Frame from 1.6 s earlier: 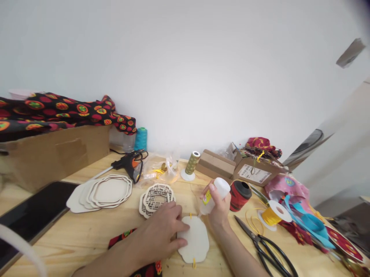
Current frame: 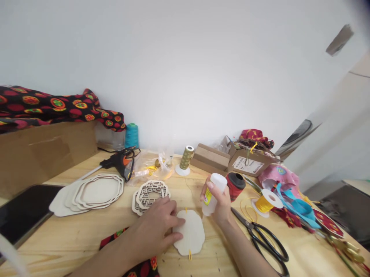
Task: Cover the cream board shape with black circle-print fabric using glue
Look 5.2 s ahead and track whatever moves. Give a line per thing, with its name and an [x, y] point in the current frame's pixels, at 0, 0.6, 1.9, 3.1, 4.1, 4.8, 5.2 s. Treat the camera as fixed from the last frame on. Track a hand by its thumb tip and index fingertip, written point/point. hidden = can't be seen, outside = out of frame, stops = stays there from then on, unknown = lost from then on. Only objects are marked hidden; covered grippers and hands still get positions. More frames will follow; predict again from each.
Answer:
white glue bottle with yellow label: [213, 195] [227, 198] [218, 216] [217, 223] [221, 226] [204, 233] [201, 234]
left hand: [182, 235]/[181, 233] [181, 236]/[179, 234] [180, 238]/[180, 235] [181, 240]/[182, 233] [181, 226]/[182, 230] [178, 230]/[179, 234] [179, 228]/[177, 235]
right hand: [207, 182]/[208, 187] [227, 184]/[223, 186] [212, 204]/[209, 202] [212, 214]/[209, 211] [227, 216]/[220, 210] [199, 227]/[197, 219] [199, 227]/[196, 219]

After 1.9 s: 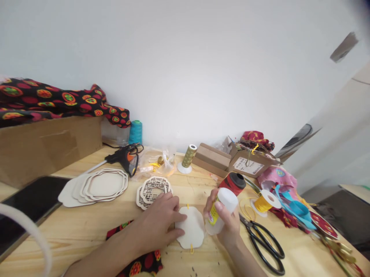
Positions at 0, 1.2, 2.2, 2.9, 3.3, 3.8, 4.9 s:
white glue bottle with yellow label: [220, 212] [220, 217] [224, 221] [208, 226] [205, 227] [206, 224] [222, 219]
left hand: [183, 232]/[182, 228] [183, 233]/[184, 227] [184, 220]/[184, 224] [180, 224]/[182, 228] stops
right hand: [215, 200]/[211, 198] [215, 209]/[211, 206] [229, 211]/[223, 206] [203, 220]/[201, 213] [203, 221]/[200, 213] [202, 218]/[199, 213] [227, 202]/[221, 200]

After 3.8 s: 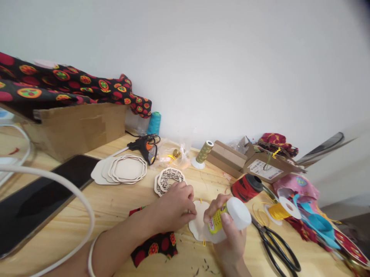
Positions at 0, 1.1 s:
white glue bottle with yellow label: [227, 220] [242, 218]
right hand: [224, 214]/[220, 208] [249, 202]/[242, 199]

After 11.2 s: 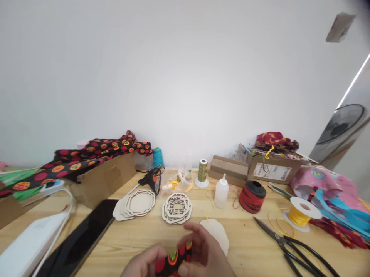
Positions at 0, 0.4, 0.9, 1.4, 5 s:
small black circle-print fabric piece: [174, 261] [188, 261] [203, 261] [217, 262] [215, 241]

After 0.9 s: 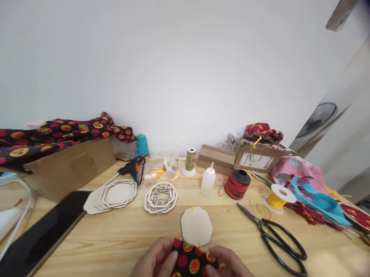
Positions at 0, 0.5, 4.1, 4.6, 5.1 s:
small black circle-print fabric piece: [185, 251] [199, 249] [198, 228] stops

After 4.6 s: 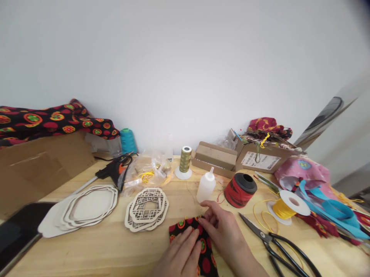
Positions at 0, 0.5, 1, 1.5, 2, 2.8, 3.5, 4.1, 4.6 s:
left hand: [186, 257]/[199, 246] [209, 271]/[205, 242] outside/[207, 247] outside/[206, 253] outside/[210, 248] outside/[212, 252] outside outside [165, 262]/[176, 225]
right hand: [203, 218]/[199, 207] [205, 217]/[198, 207] [217, 213]/[211, 204] [212, 234]/[213, 241] outside/[213, 245] [220, 256]/[222, 262] outside/[192, 260] outside/[191, 273] [195, 255]/[190, 217]

